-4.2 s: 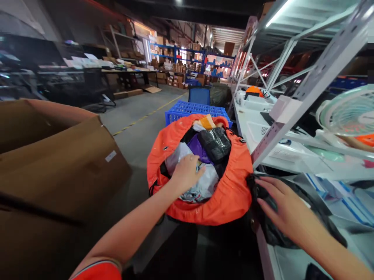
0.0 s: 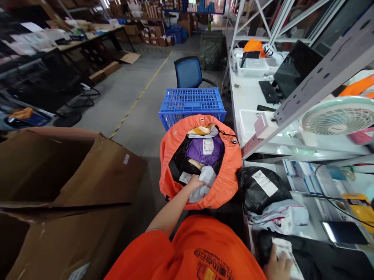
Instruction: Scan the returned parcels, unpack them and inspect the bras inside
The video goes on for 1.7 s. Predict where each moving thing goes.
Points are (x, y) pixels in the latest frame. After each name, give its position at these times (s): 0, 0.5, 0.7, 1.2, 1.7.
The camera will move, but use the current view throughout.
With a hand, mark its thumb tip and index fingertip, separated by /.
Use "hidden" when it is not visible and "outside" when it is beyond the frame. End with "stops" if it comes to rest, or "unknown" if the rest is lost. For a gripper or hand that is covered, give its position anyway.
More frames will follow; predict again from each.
large white printed mailer: (203, 183) (205, 180) (196, 175) (197, 157) (233, 183)
left hand: (206, 183)/(203, 182) (206, 183)/(202, 186) (196, 171)/(192, 174) (170, 150)/(173, 144) (211, 165)/(216, 165)

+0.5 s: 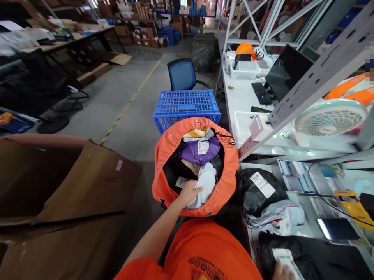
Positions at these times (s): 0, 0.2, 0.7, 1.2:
large white printed mailer: (203, 185) (193, 181) (193, 164) (231, 188)
left hand: (204, 188)/(200, 191) (194, 178)/(190, 180) (165, 159)/(169, 151) (208, 171)/(214, 170)

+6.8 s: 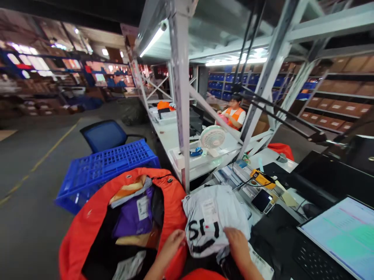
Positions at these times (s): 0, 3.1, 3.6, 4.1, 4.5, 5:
large white printed mailer: (215, 219) (199, 215) stops
purple plastic mailer: (134, 215) hidden (267, 257) stops
yellow padded envelope: (139, 240) (139, 240) (143, 218) (135, 223) (103, 230) (187, 219)
left hand: (189, 231)/(186, 235) (181, 228)/(180, 226) (141, 225)/(138, 227) (130, 224)/(129, 224) (88, 240)/(76, 237) (164, 215)/(163, 206)

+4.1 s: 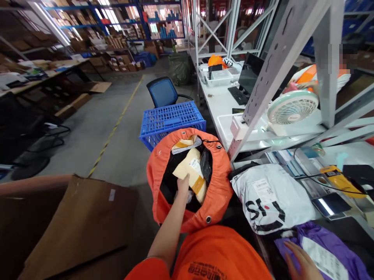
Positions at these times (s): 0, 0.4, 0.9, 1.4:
yellow padded envelope: (192, 173) (175, 171) (255, 195) (303, 200)
left hand: (187, 171)/(185, 170) (166, 173)/(158, 168) (223, 179)/(218, 170) (232, 185)/(228, 187)
right hand: (286, 256)/(283, 245) (268, 237)/(264, 228) (264, 219)/(258, 198) (303, 217)/(302, 215)

